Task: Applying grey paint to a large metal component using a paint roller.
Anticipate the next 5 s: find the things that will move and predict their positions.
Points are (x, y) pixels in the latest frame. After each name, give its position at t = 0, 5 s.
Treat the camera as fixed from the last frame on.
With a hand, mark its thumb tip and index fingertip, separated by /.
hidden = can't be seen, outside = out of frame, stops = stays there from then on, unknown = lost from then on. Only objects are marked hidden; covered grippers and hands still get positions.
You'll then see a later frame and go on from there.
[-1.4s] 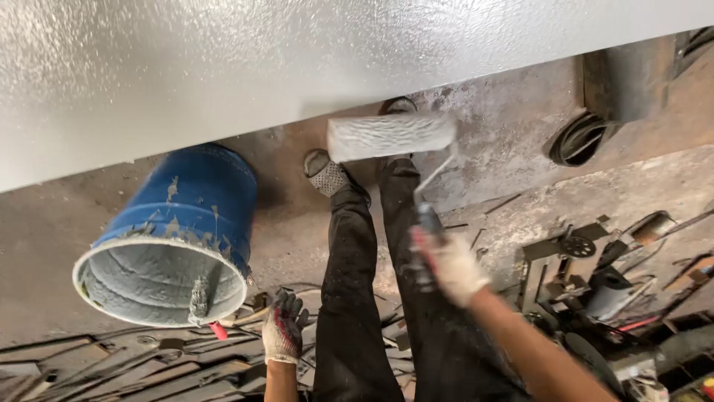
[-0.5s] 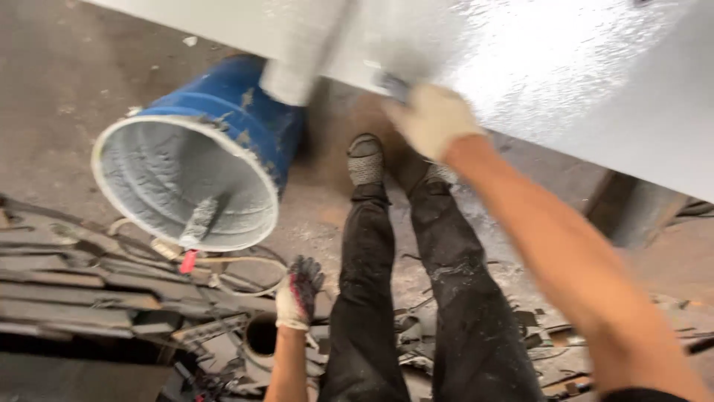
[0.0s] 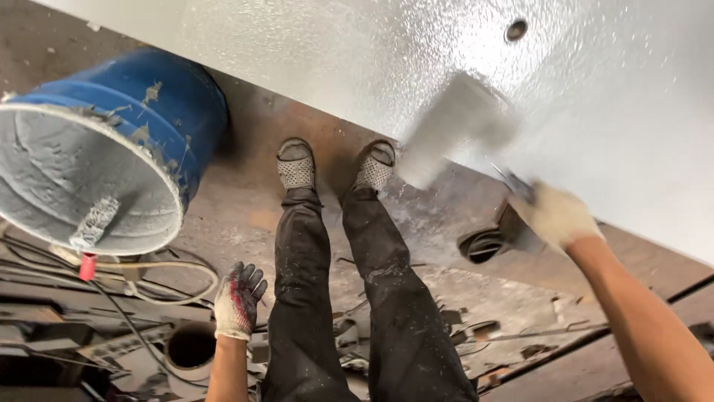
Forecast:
large paint roller: (460, 132) (451, 235)
right hand: (510, 197)/(529, 199) (437, 344)/(437, 352)

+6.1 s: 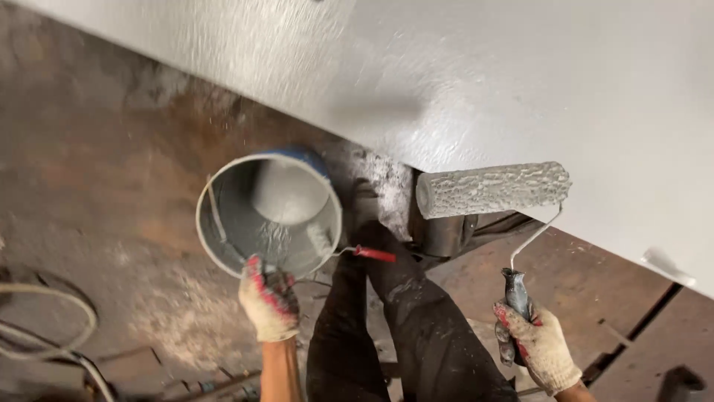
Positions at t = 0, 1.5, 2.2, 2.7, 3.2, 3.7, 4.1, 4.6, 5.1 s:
large paint roller: (499, 192) (279, 198) (254, 204) (255, 199) (228, 213) (239, 210) (243, 216) (245, 207) (243, 204)
left hand: (253, 260)/(259, 270) (338, 318)/(344, 308) (340, 317)/(342, 310) (339, 313)/(341, 309) (341, 314)/(342, 310) (344, 319)/(342, 315) (351, 321)/(352, 322) (351, 342)/(349, 336) (333, 345)/(334, 340)
right hand: (497, 307)/(498, 312) (302, 208)/(309, 212) (292, 215)/(294, 218) (262, 198)/(267, 203) (268, 215)/(275, 224) (266, 210)/(271, 216) (267, 216)/(270, 223) (277, 225)/(286, 235) (284, 231)/(294, 238)

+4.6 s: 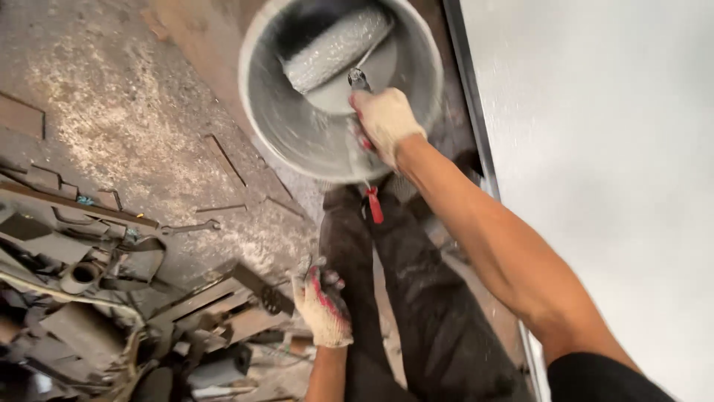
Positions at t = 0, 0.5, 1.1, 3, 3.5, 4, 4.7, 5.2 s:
large paint roller: (341, 54) (339, 48) (336, 69) (343, 107) (343, 107) outside outside outside
left hand: (312, 277)/(312, 269) (300, 268)/(300, 264) (249, 266)/(251, 260) unknown
right hand: (354, 106)/(356, 125) (356, 119)/(355, 135) (356, 141)/(356, 136) (395, 212)/(408, 215) (392, 232)/(391, 212) (712, 307)/(695, 275) outside outside

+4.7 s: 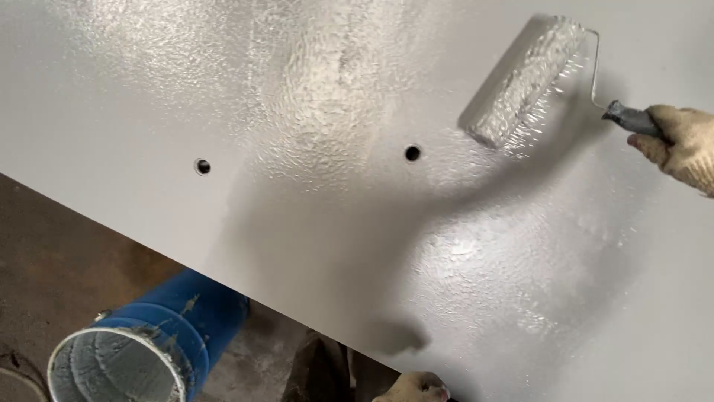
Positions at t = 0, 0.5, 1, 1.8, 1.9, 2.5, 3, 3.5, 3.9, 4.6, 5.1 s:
large paint roller: (535, 80) outside (466, 59) (529, 58) (460, 44) (455, 87) (619, 224) (349, 85) (313, 90) (548, 257) (337, 34)
right hand: (627, 139)/(642, 135) outside (593, 71)/(615, 66) (630, 106)/(662, 99) (566, 73)/(595, 62) (557, 131)/(587, 123) outside (446, 86)/(448, 85) (419, 117)/(419, 113) (583, 363)/(574, 360) (410, 86)/(412, 68)

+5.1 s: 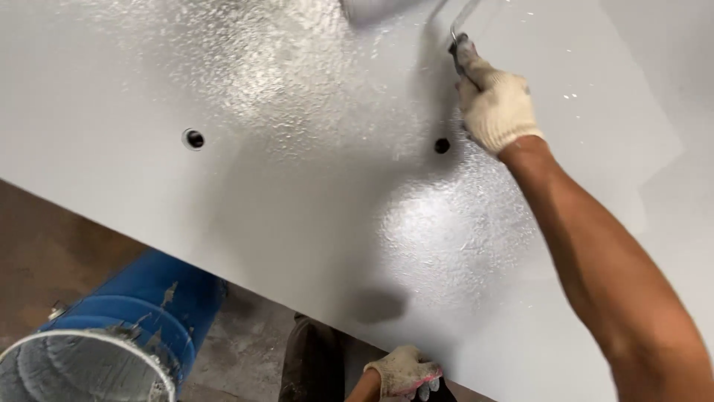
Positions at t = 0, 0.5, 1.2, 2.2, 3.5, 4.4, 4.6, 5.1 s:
large paint roller: (390, 9) (300, 115) outside (323, 3) outside (398, 16) outside (305, 234)
left hand: (439, 368)/(429, 376) (237, 254)/(242, 232) (347, 36)/outside (294, 129)/(277, 90) (385, 17)/outside (358, 142)/(342, 92) (417, 42)/outside (277, 339)/(265, 289)
right hand: (467, 85)/(468, 63) (277, 227)/(283, 202) (380, 308)/(386, 284) (393, 345)/(392, 333) (386, 375)/(382, 363) (396, 385)/(397, 366) (398, 376)/(397, 357) (419, 390)/(413, 372)

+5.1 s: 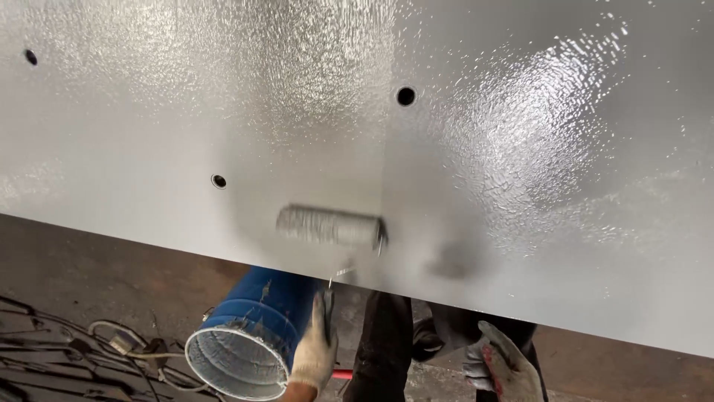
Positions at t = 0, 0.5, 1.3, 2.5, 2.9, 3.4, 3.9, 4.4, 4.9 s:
large paint roller: (332, 231) outside (364, 182) (449, 2) (500, 27) (471, 144) (549, 62) (535, 109) (557, 140)
left hand: (333, 323)/(311, 286) (353, 45)/outside (362, 279)/(338, 241) (447, 131)/(415, 84) (478, 171)/(450, 124) (463, 261)/(439, 216) (530, 142)/(534, 76) (519, 236)/(502, 182) (525, 276)/(522, 243)
right hand: (488, 348)/(484, 330) (480, 350)/(476, 328) (510, 355)/(504, 337) (540, 365)/(530, 346) (549, 354)/(536, 333) (610, 368)/(591, 349) (589, 355)/(568, 332) (652, 377)/(624, 351) (640, 365)/(611, 338)

